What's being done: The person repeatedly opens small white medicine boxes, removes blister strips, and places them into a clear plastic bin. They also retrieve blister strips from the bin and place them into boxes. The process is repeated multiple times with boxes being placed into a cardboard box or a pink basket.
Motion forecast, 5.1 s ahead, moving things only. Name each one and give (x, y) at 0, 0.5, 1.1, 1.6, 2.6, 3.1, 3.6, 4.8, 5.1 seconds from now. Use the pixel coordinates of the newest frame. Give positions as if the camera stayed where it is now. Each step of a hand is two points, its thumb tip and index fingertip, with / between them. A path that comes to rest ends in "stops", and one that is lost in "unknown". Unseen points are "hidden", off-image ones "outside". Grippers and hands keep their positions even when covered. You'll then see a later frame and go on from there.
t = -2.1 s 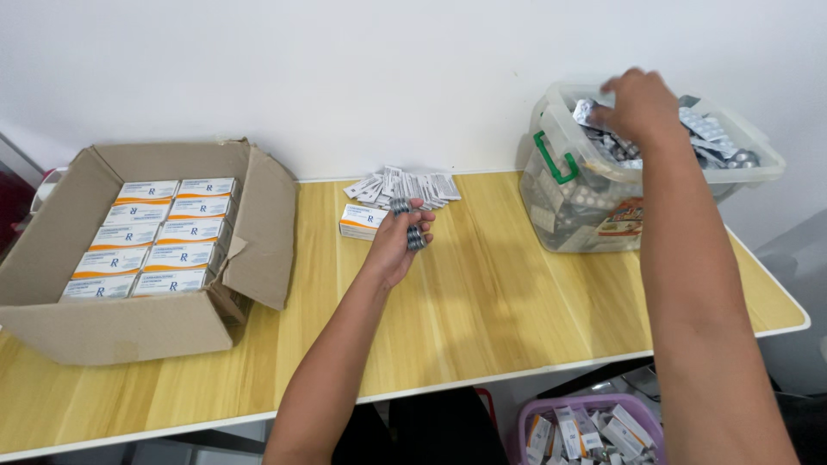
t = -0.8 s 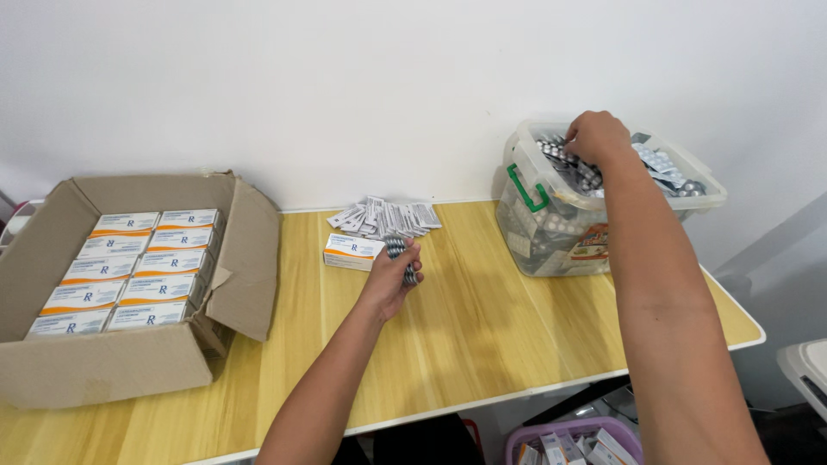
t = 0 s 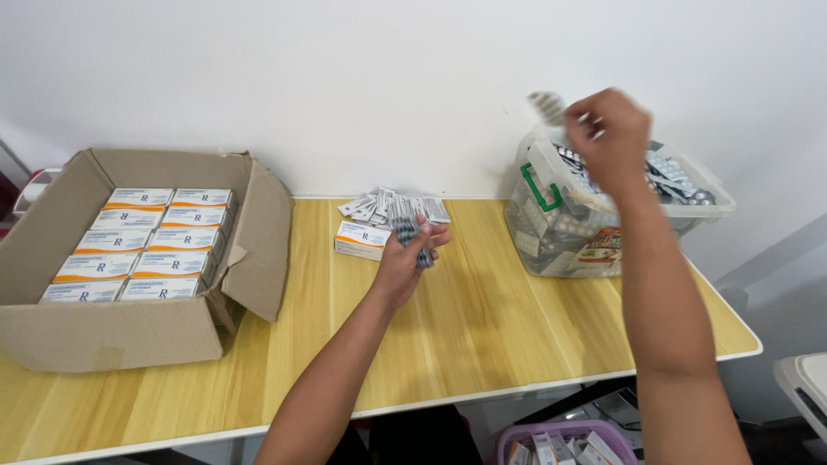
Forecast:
stack of silver blister strips: (412, 242) (424, 249) (410, 237) (409, 238) (409, 243) (434, 264) (432, 257) (417, 243) (424, 249)
silver blister strip: (550, 110) (451, 221) (429, 241) hidden hidden hidden hidden hidden hidden
left hand: (425, 226)/(424, 221) (442, 247)/(447, 240) (424, 225)/(427, 215) (423, 231)/(423, 219) (422, 230)/(423, 226) (444, 251)/(448, 255) (444, 255)/(446, 248) (428, 238)/(426, 227) (434, 244)/(430, 234)
right hand: (567, 124)/(568, 120) (456, 252)/(451, 244) (451, 250)/(454, 240) (564, 134)/(565, 133) (433, 271)/(436, 246) (424, 295)/(429, 222) (463, 289)/(464, 212) (440, 231)/(434, 228) (441, 239)/(440, 234)

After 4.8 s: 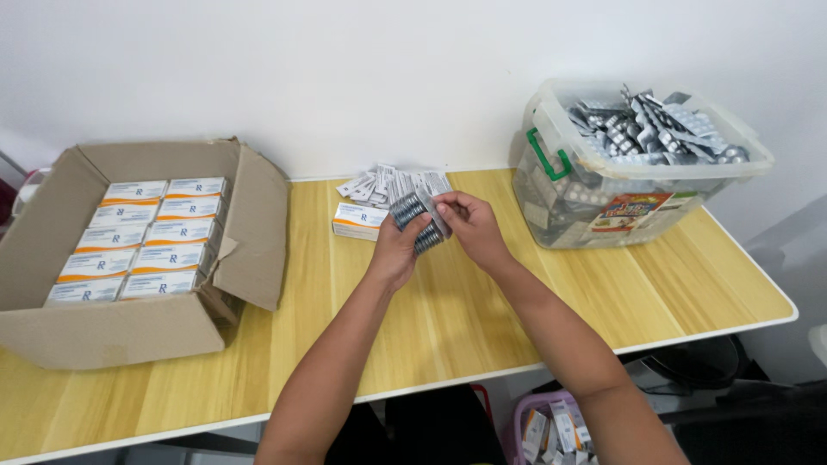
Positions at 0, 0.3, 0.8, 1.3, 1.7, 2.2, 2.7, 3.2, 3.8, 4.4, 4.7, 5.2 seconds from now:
right hand: (440, 207)/(434, 204) (441, 215)/(440, 210) (435, 223)/(430, 213) (438, 224)/(435, 207) (431, 232)/(430, 211) (435, 228)/(432, 210) (429, 236)/(430, 213) (432, 232)/(434, 212) (430, 236)/(433, 212) (429, 237)/(434, 211) (426, 240)/(435, 211) (423, 243)/(434, 211)

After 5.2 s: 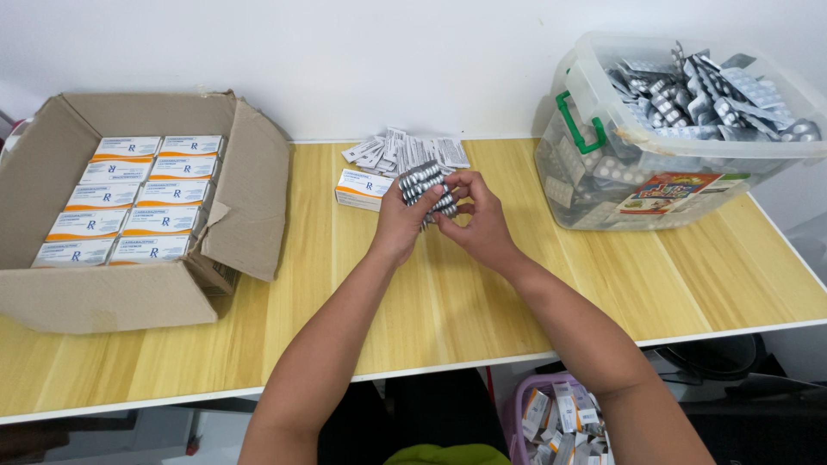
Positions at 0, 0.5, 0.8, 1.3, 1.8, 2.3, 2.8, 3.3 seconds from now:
stack of silver blister strips: (426, 191) (426, 193) (426, 192) (426, 193) (426, 194) (450, 188) (458, 220) (459, 212)
left hand: (438, 187)/(431, 176) (437, 187)/(429, 174) (437, 187)/(429, 175) (436, 186)/(430, 174) (436, 186)/(429, 178) (446, 197)/(416, 169) (446, 236)/(453, 205) (446, 228)/(452, 200)
right hand: (433, 217)/(446, 182) (432, 217)/(443, 183) (431, 219)/(443, 182) (426, 227)/(443, 181) (424, 230)/(440, 180) (458, 198)/(455, 179) (466, 216)/(456, 211) (457, 228)/(448, 198)

